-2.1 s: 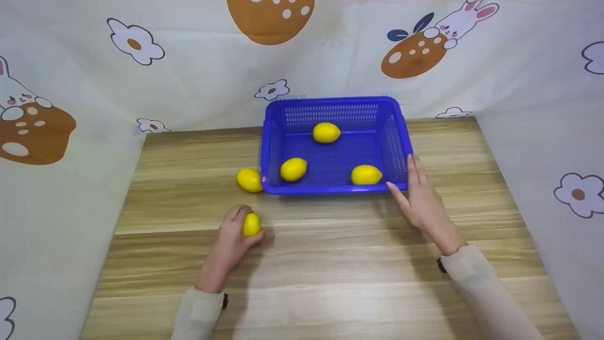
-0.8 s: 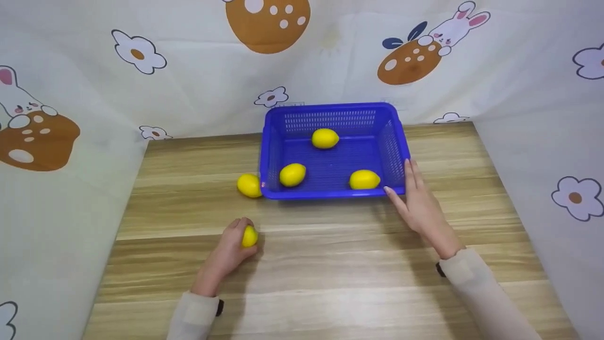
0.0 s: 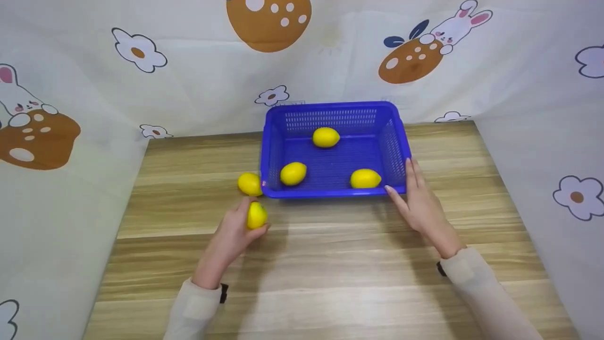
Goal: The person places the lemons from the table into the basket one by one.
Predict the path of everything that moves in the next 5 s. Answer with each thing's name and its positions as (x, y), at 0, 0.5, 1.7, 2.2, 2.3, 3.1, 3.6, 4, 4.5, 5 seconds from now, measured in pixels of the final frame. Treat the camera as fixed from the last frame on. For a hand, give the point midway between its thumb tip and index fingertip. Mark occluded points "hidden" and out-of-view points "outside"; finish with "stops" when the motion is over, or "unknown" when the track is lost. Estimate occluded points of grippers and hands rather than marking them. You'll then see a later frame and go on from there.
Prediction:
yellow lemon: (256, 215) (268, 203) (306, 172) (319, 161) (321, 159) (335, 147) (296, 146) stops
left hand: (259, 217) (271, 203) (309, 175) (320, 164) (321, 163) (335, 153) (337, 147) (333, 151) (334, 162) (327, 172)

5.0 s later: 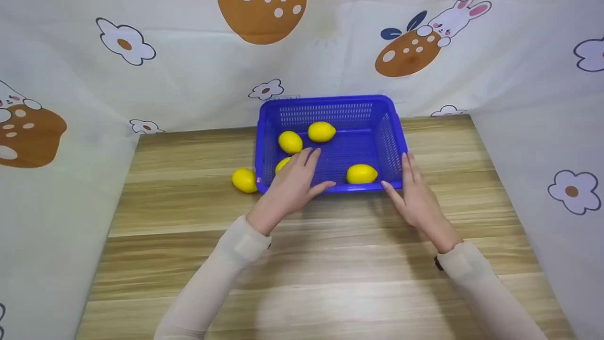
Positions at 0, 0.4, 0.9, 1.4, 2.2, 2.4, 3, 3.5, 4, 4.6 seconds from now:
left hand: (323, 168) (313, 175) (303, 182) (285, 179) (238, 170) (235, 174) (241, 179) (246, 179) stops

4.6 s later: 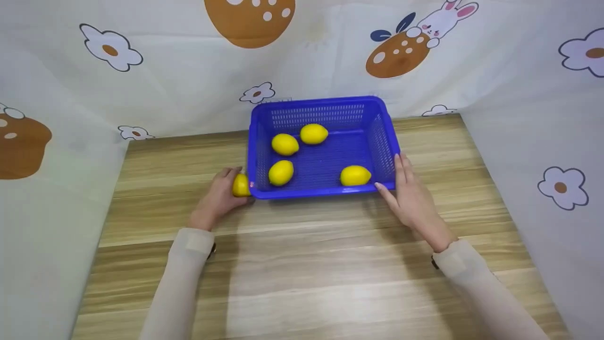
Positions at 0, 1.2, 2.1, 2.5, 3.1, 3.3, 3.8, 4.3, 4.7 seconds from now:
yellow lemon: (241, 185) (236, 187) (232, 190) (227, 186) (229, 182) (234, 180) (248, 176) (265, 175) (279, 171)
left hand: (242, 186) (237, 188) (233, 190) (228, 187) (231, 182) (236, 181) (251, 177) (268, 175) (282, 172)

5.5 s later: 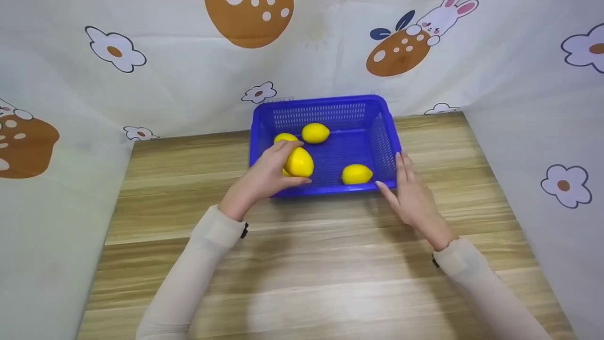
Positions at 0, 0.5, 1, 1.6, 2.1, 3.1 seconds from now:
yellow lemon: (299, 162) (312, 158) (318, 149) (355, 139) stops
left hand: (302, 165) (315, 162) (321, 153) (321, 152) (312, 153) (301, 170)

